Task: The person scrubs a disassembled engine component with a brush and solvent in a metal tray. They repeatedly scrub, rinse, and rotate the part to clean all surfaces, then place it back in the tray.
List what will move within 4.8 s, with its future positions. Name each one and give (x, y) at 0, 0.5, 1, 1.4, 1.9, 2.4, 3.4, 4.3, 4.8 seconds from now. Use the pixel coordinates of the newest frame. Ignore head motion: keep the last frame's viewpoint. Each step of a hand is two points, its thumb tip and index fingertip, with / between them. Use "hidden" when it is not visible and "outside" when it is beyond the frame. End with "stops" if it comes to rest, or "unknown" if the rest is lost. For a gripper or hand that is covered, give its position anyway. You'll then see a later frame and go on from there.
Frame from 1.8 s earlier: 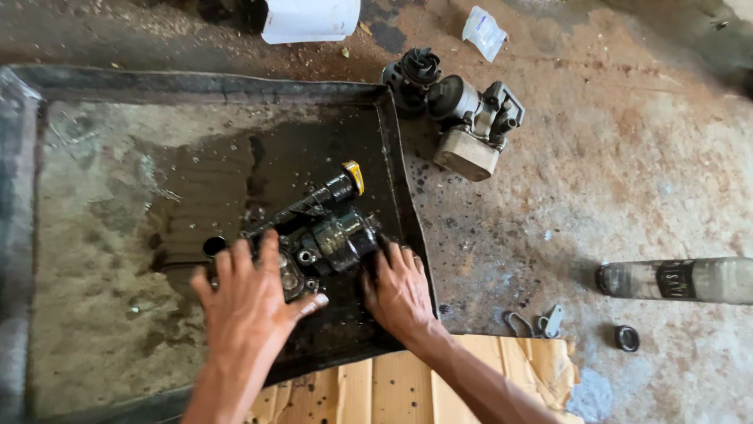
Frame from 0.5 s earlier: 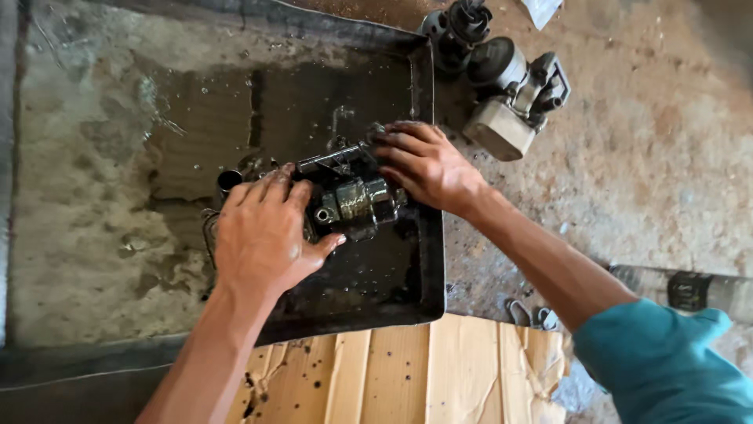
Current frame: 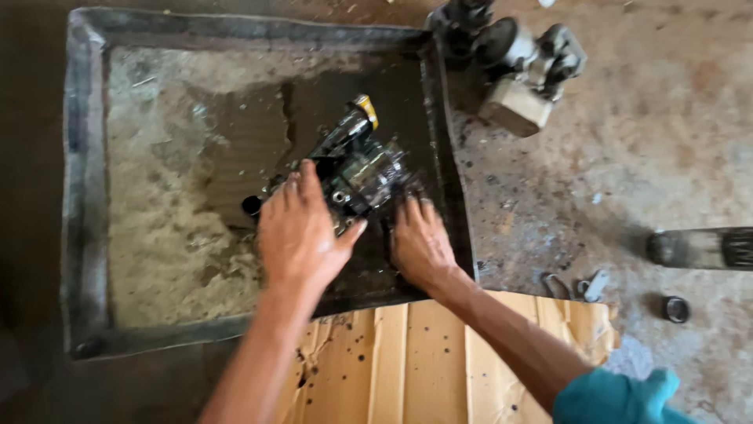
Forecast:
black oil filter housing with yellow cap: (337, 179) (329, 167) (334, 174) (330, 172) (330, 171) (320, 167) (341, 148) (339, 150) (334, 148)
small dark scrubber: (408, 194) (360, 198) (293, 216) (288, 205) (305, 234) (315, 178) (394, 205) (385, 179) (353, 116)
left hand: (365, 222)/(303, 157) (355, 229)/(280, 188) (310, 233)/(287, 181) (313, 229)/(282, 180) (305, 245)/(281, 183) (320, 238)/(281, 182) (340, 220)/(321, 145) (359, 224)/(320, 138) (368, 217)/(319, 144)
right hand: (401, 228)/(406, 191) (361, 226)/(353, 198) (312, 239)/(293, 210) (308, 249)/(290, 218) (348, 251)/(295, 237) (329, 213)/(307, 187) (398, 211)/(395, 195) (400, 200)/(391, 176) (350, 159)/(337, 139)

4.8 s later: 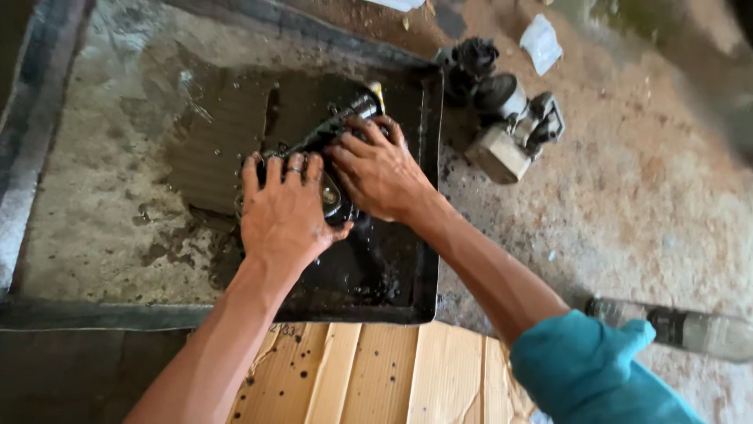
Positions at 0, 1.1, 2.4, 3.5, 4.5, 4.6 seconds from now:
black oil filter housing with yellow cap: (327, 159) (328, 173) (309, 163) (342, 202) (318, 164) (332, 168)
small dark scrubber: (351, 132) (383, 167) (379, 196) (404, 181) (389, 213) (355, 216)
left hand: (349, 232)/(312, 152) (329, 246)/(314, 154) (333, 238)/(279, 156) (327, 197)/(301, 168) (288, 212)/(278, 173) (292, 239)/(286, 190)
right hand: (341, 173)/(330, 151) (379, 206)/(384, 170) (346, 227)/(370, 198) (411, 153)/(387, 145) (378, 226)/(403, 194) (341, 256)/(351, 224)

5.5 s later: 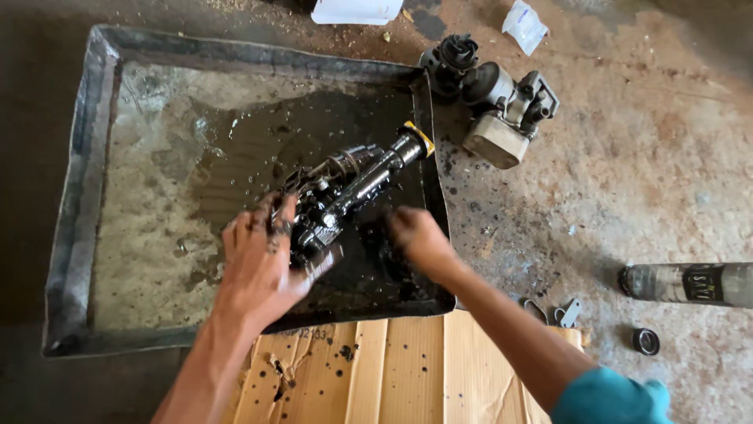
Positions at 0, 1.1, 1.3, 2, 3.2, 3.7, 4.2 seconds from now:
black oil filter housing with yellow cap: (333, 203) (339, 178) (339, 182) (343, 183) (344, 179) (332, 184) (373, 149)
small dark scrubber: (382, 226) (412, 200) (390, 215) (368, 178) (413, 185) (403, 192) (438, 76)
left hand: (330, 261)/(287, 187) (357, 204)/(321, 162) (368, 204)/(317, 147) (342, 210)/(329, 134) (373, 208)/(326, 137) (390, 145)/(374, 141) (400, 148)/(395, 113)
right hand: (383, 213)/(392, 203) (398, 203)/(410, 186) (372, 245)/(378, 218) (370, 210)/(341, 171) (410, 213)/(399, 191) (398, 217)/(392, 194) (440, 113)/(432, 81)

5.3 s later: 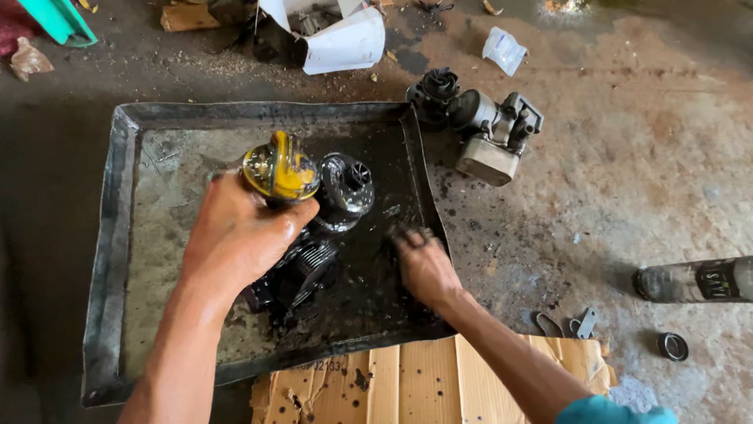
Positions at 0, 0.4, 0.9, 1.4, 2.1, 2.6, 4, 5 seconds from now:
black oil filter housing with yellow cap: (306, 221) (293, 217) (301, 227) (252, 196) (249, 179) (267, 176) (260, 189) (260, 185)
small dark scrubber: (400, 236) (355, 195) (361, 187) (365, 228) (300, 182) (314, 190) (375, 198) (328, 244)
left hand: (310, 218)/(304, 193) (296, 189)/(282, 173) (303, 209)/(282, 188) (239, 165)/(227, 162) (250, 128)/(223, 105) (262, 132)/(253, 121) (250, 148)/(246, 143) (242, 132)/(230, 126)
right hand: (402, 260)/(391, 229) (358, 211)/(347, 178) (339, 152)/(331, 169) (376, 258)/(368, 234) (294, 200)/(280, 167) (315, 208)/(315, 189) (376, 180)/(369, 181) (332, 275)/(322, 238)

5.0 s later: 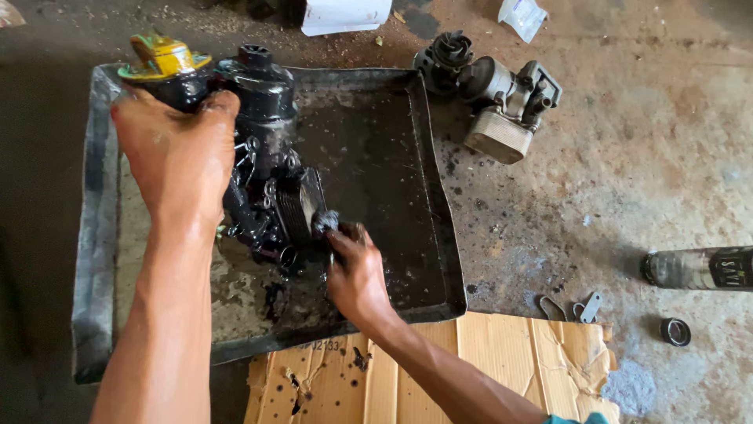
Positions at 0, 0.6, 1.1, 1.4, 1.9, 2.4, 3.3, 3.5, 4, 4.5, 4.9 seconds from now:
black oil filter housing with yellow cap: (249, 159) (244, 161) (246, 155) (247, 155) (241, 166) (241, 178) (239, 176) (217, 179) (222, 188) (227, 216) (215, 205)
small dark scrubber: (328, 224) (375, 199) (314, 189) (330, 218) (353, 224) (358, 214) (373, 223) (369, 211) (300, 239) (365, 209) (365, 212)
left hand: (226, 95)/(212, 88) (223, 105)/(171, 74) (225, 91)/(167, 71) (220, 93)/(165, 81) (217, 102)/(198, 91) (223, 133)/(212, 106) (218, 137)/(189, 90) (186, 115)/(142, 85) (185, 107)/(125, 96) (233, 154)/(207, 125) (190, 151)/(175, 122)
right hand: (332, 258)/(321, 218) (376, 233)/(365, 202) (318, 211)/(308, 178) (313, 227)/(313, 212) (346, 237)/(344, 230) (354, 232)/(346, 207) (373, 247)/(367, 219) (373, 239)/(358, 215) (290, 257)/(283, 222) (371, 241)/(359, 213) (375, 227)/(361, 203)

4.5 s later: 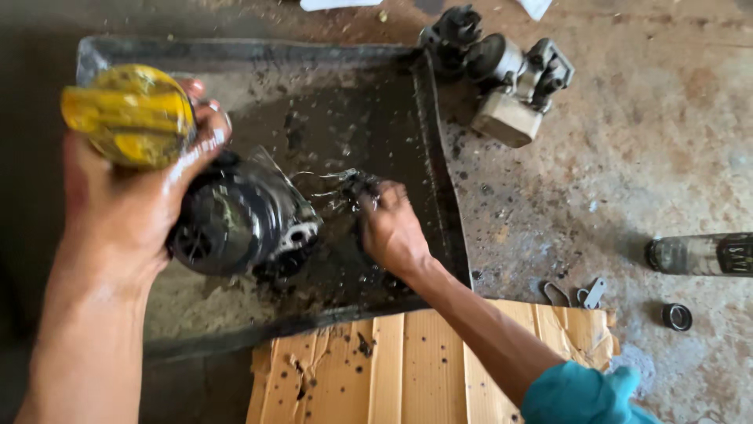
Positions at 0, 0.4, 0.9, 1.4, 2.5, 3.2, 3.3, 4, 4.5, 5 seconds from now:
black oil filter housing with yellow cap: (218, 200) (204, 188) (202, 186) (208, 194) (249, 202) (220, 200) (220, 197) (211, 199) (215, 192) (213, 198)
small dark scrubber: (364, 192) (363, 195) (327, 189) (384, 186) (333, 181) (366, 175) (355, 188) (339, 201) (328, 197) (370, 183)
left hand: (222, 132)/(193, 99) (175, 128)/(157, 95) (203, 148)/(173, 108) (205, 195)/(148, 163) (272, 192)/(221, 124) (222, 201)/(156, 122) (226, 193)/(177, 139) (195, 198)/(143, 132) (198, 199)/(157, 157) (207, 200)/(159, 136)
right hand: (370, 226)/(357, 196) (374, 211)/(360, 186) (310, 192)/(303, 166) (387, 205)/(384, 173) (331, 254)/(302, 199) (362, 207)/(361, 166) (349, 214)/(343, 191) (354, 237)/(320, 194) (344, 234)/(327, 189) (384, 195)/(372, 164)

